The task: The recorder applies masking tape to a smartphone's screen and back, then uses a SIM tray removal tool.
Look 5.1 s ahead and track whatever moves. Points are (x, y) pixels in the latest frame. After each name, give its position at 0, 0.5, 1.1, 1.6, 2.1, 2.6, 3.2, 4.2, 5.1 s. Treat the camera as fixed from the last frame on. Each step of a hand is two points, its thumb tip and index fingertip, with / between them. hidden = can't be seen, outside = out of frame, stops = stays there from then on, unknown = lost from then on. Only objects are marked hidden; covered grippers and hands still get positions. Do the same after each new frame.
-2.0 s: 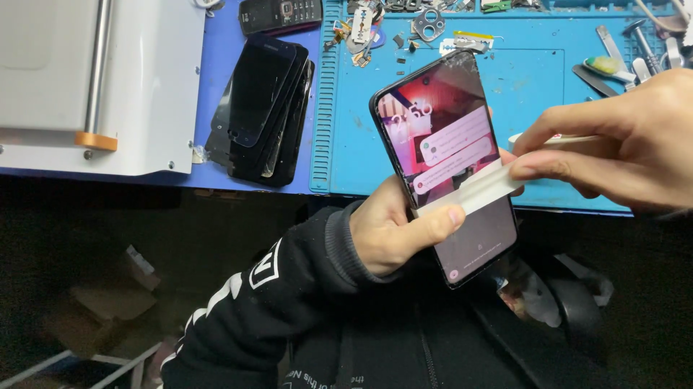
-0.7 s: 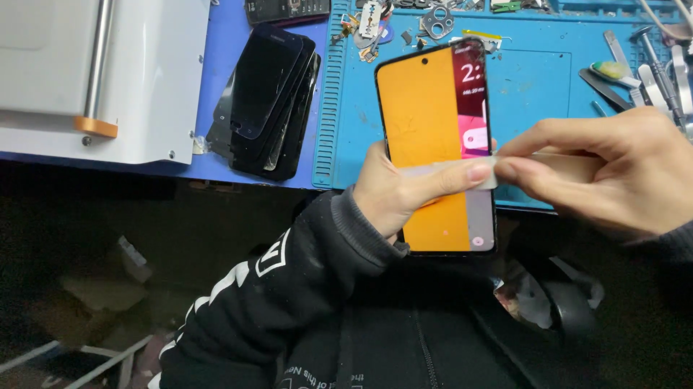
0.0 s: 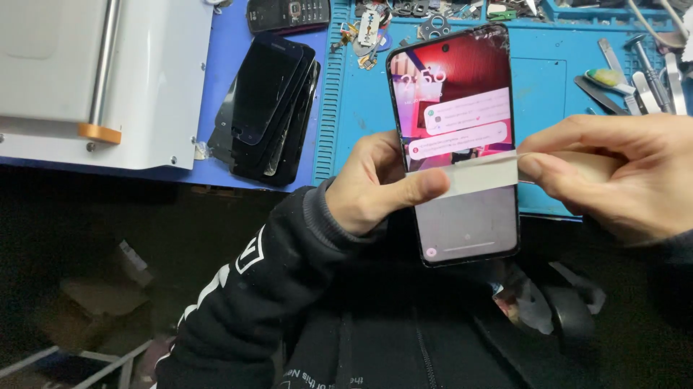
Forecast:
cracked gray smartphone: (455, 146) (430, 139) (423, 149) (411, 116) (437, 119) (447, 116) (464, 142) (454, 154) (455, 157)
roll of masking tape: (585, 166) (544, 170) (534, 168) (589, 128) (545, 154) (551, 154) (561, 149) (547, 162) (546, 167)
left hand: (440, 177)/(457, 148) (479, 163)/(471, 143) (477, 175)/(460, 150) (452, 128)/(440, 104) (472, 123)/(449, 100) (487, 134)/(460, 109) (427, 106)/(462, 106) (368, 108)/(481, 139) (365, 98)/(483, 125)
right hand: (527, 166)/(520, 159) (495, 165)/(495, 147) (488, 165)/(488, 162) (547, 135)/(608, 78) (506, 154)/(533, 104) (513, 162)/(545, 100) (507, 168)/(573, 89) (509, 180)/(530, 123) (506, 182)/(525, 120)

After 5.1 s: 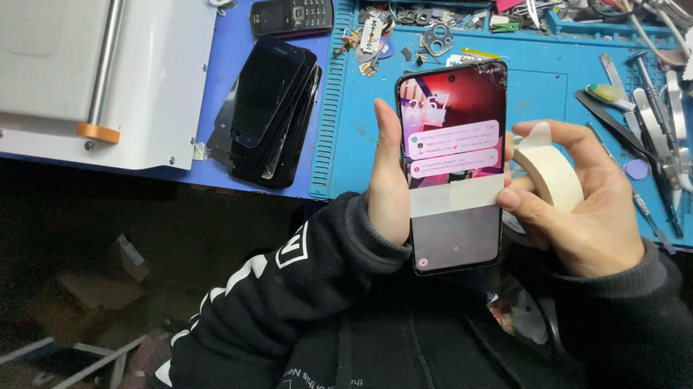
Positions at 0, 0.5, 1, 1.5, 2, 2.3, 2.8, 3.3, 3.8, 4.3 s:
cracked gray smartphone: (453, 169) (450, 159) (515, 125) (458, 175) (460, 159) (468, 145) stops
roll of masking tape: (544, 178) (544, 167) (602, 162) (647, 204) (597, 273) (535, 294) (455, 267) (494, 259) (524, 266) (537, 231)
left hand: (365, 106)/(482, 136) (371, 93)/(476, 113) (452, 166)/(470, 132) (426, 221)/(431, 178) (429, 201)/(411, 148) (401, 193)/(386, 150) (428, 267)/(427, 251) (427, 248)/(420, 245) (407, 242)/(406, 239) (426, 237)/(438, 218)
right hand: (504, 192)/(523, 131) (507, 184)/(541, 115) (559, 154)/(616, 105) (631, 207)/(601, 215) (588, 301)/(612, 243) (524, 329)/(524, 262) (428, 306)/(429, 244) (452, 275)/(473, 223) (491, 290)/(488, 272) (494, 233)/(504, 240)

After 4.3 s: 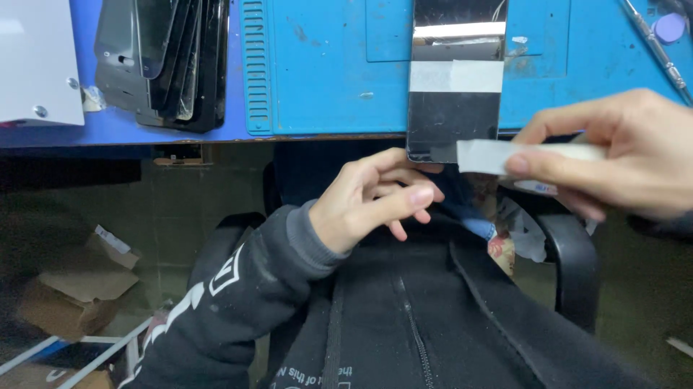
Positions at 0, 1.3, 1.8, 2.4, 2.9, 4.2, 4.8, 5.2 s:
cracked gray smartphone: (457, 65) (467, 87) (468, 88) (467, 87) (470, 91) (480, 76) (487, 53) (457, 36)
roll of masking tape: (563, 160) (551, 168) (549, 168) (567, 164) (566, 172) (546, 196) (550, 168) (554, 134)
left hand: (422, 190)/(436, 161) (475, 176)/(474, 187) (464, 160)/(469, 189) (457, 157)/(467, 182) (456, 164)/(464, 192) (451, 188)/(459, 169) (492, 208)/(470, 50) (476, 199)/(476, 6)
right hand: (507, 169)/(519, 175) (495, 176)/(522, 187) (495, 172)/(522, 184) (517, 172)/(527, 174) (520, 177)/(518, 181) (516, 196)/(503, 186) (522, 202)/(508, 171) (496, 205)/(482, 169)

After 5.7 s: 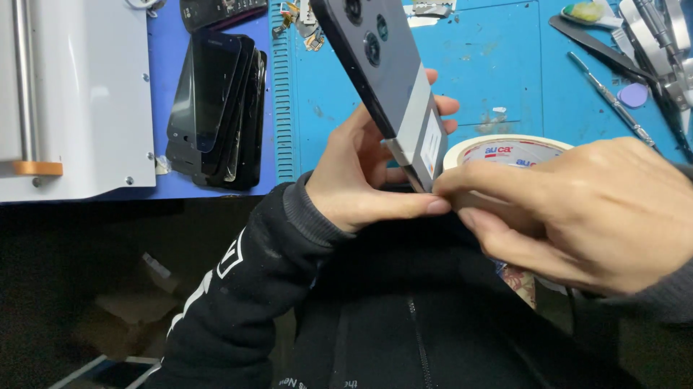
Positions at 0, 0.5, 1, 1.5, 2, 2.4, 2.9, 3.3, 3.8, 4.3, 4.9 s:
cracked gray smartphone: (392, 89) (383, 96) (386, 104) (380, 111) (381, 114) (382, 116) (374, 111) (382, 107) (381, 119) (422, 98) (416, 106)
roll of masking tape: (509, 168) (563, 152) (541, 136) (545, 140) (556, 148) (547, 143) (547, 147) (535, 161) (542, 180) (540, 174) (515, 165)
left hand: (436, 208)/(423, 81) (441, 211)/(420, 82) (432, 222)/(438, 86) (419, 222)/(425, 97) (416, 223)/(432, 103) (421, 221)/(434, 103) (437, 201)/(436, 93) (440, 188)/(432, 92) (419, 215)/(433, 107) (434, 211)/(394, 62) (446, 229)/(387, 58)
right hand: (476, 231)/(441, 183) (493, 208)/(470, 178) (500, 184)/(494, 175) (526, 175)/(514, 174) (529, 176)/(507, 143) (522, 173)/(509, 164) (500, 168)/(495, 148) (483, 169)/(480, 152) (497, 199)/(478, 188) (492, 188)/(483, 169) (474, 230)/(457, 198)

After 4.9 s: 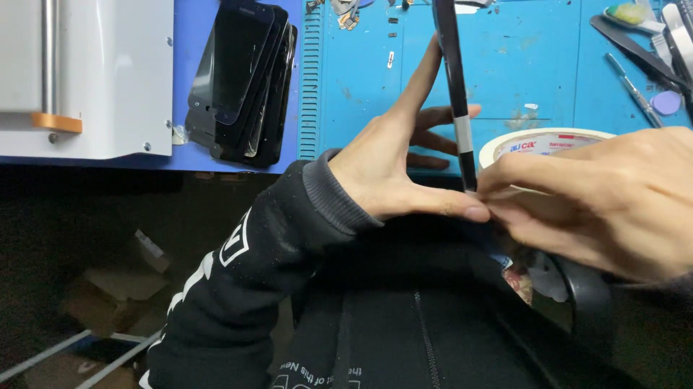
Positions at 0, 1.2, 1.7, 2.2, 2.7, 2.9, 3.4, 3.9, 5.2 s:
cracked gray smartphone: (456, 92) (413, 104) (417, 107) (389, 96) (397, 55) (397, 58) (421, 56) (398, 37) (414, 50)
roll of masking tape: (547, 160) (583, 154) (565, 117) (550, 118) (579, 83) (587, 79) (637, 60) (580, 76) (577, 100)
left hand: (475, 219)/(429, 41) (459, 219)/(445, 74) (455, 226)/(470, 141) (464, 170)/(442, 67) (476, 120)/(466, 58) (481, 113)/(468, 53) (509, 131)/(495, 56) (482, 97)/(470, 32) (495, 127)/(508, 52)
right hand: (499, 223)/(483, 190) (546, 174)/(532, 176) (516, 163)/(518, 146) (476, 165)/(475, 134) (492, 124)/(495, 105) (495, 120)/(504, 106) (622, 49)/(644, 25) (511, 106)/(606, 9) (548, 123)/(574, 40)

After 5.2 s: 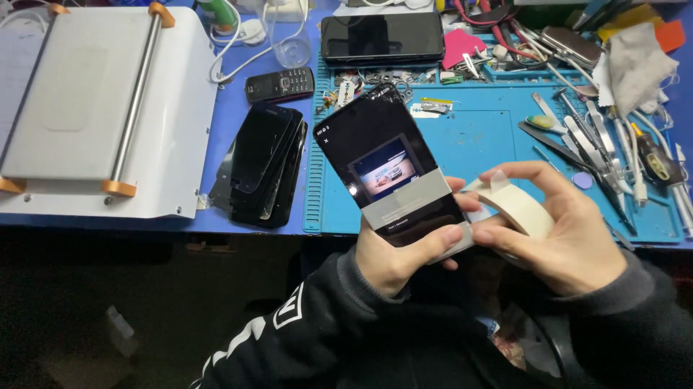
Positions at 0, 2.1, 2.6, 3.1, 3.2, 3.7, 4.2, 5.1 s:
cracked gray smartphone: (393, 178) (414, 186) (419, 190) (422, 198) (432, 210) (471, 260) (465, 249) (452, 237)
roll of masking tape: (509, 211) hidden hidden outside (579, 99) (561, 223) (545, 207) (591, 247)
left hand: (452, 229)/(455, 180) (429, 225)/(456, 203) (432, 227)/(461, 208) (437, 232)/(461, 189) (445, 248)/(468, 205) (471, 312)/(499, 283) (406, 220)/(491, 253) (428, 232)/(459, 229)

